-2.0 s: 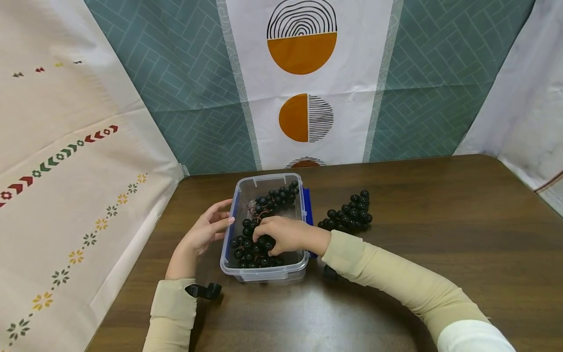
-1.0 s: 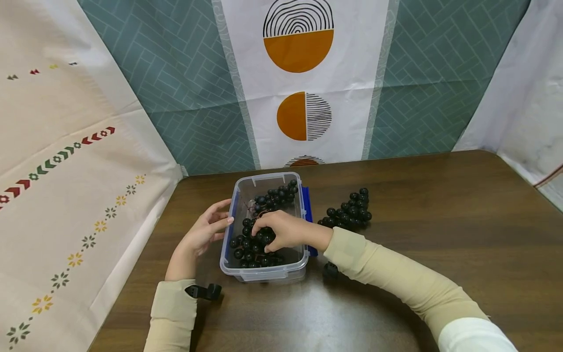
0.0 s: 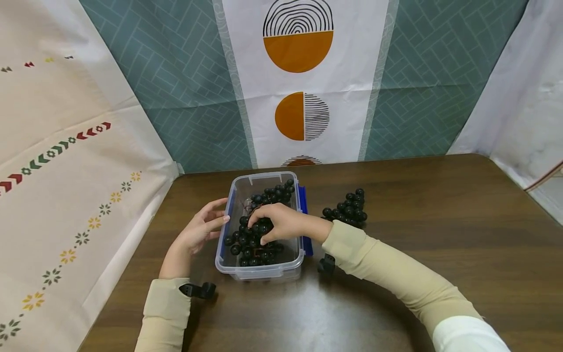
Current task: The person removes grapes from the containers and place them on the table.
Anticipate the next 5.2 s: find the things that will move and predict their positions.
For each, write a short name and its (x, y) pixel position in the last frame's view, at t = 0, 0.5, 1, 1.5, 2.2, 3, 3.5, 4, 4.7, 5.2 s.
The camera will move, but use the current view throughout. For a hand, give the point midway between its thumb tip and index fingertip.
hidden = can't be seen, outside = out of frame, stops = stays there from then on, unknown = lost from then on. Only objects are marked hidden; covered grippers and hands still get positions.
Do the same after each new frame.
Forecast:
large bunch of black grapes: (252, 242) (253, 238) (252, 235) (251, 230) (254, 227) (264, 217) (279, 208) (295, 199) (316, 186) (334, 182)
right hand: (252, 236) (253, 228) (251, 223) (253, 219) (256, 215) (268, 203) (283, 195) (300, 184) (326, 170) (343, 164)

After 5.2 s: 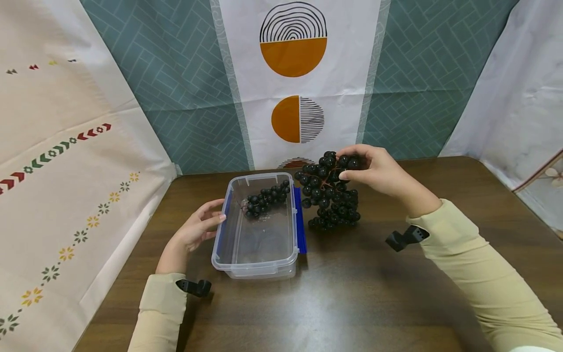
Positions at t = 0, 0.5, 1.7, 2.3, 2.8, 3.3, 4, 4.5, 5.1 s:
large bunch of black grapes: (327, 181) (344, 180) (377, 186) (385, 191) (390, 195) (393, 199) (393, 203) stops
right hand: (336, 164) (354, 165) (388, 173) (396, 178) (400, 184) (404, 187) (403, 191) (404, 194) (406, 196)

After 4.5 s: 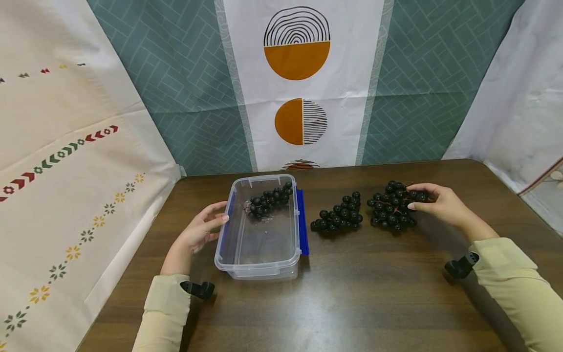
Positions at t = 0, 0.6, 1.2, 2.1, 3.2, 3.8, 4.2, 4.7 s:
right hand: (406, 196) (409, 198) (410, 201) (413, 202) (402, 199) (393, 197) (388, 194) (376, 192)

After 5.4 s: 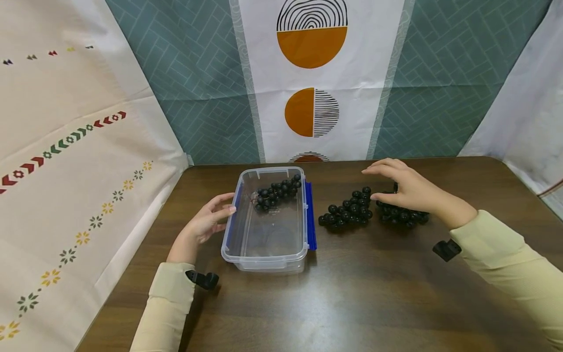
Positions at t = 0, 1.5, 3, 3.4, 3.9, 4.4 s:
right hand: (366, 185) (324, 185) (291, 193) (282, 196) (278, 196) unknown

